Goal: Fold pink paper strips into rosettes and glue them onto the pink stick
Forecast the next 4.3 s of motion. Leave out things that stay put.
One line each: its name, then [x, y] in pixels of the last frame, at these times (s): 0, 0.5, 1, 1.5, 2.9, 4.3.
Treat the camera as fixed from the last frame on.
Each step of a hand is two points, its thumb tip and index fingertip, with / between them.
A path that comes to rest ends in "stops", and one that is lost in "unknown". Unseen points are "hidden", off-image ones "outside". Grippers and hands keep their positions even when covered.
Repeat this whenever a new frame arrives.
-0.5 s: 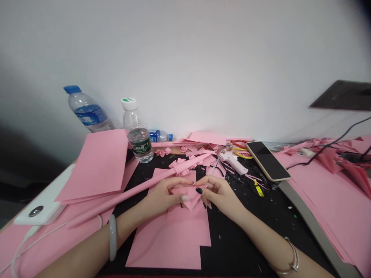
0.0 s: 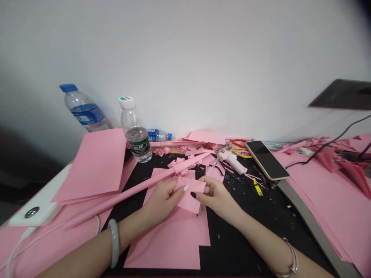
left hand: [186, 187]/[175, 199] [189, 189]/[188, 195] [179, 186]/[186, 188] [187, 189]/[190, 184] [187, 196]/[192, 197] [183, 187]/[184, 194]
right hand: [192, 194]/[195, 190] [194, 190]/[193, 190] [204, 187]/[196, 189] [195, 192]/[190, 182] [195, 194]/[196, 200] [199, 185]/[205, 194]

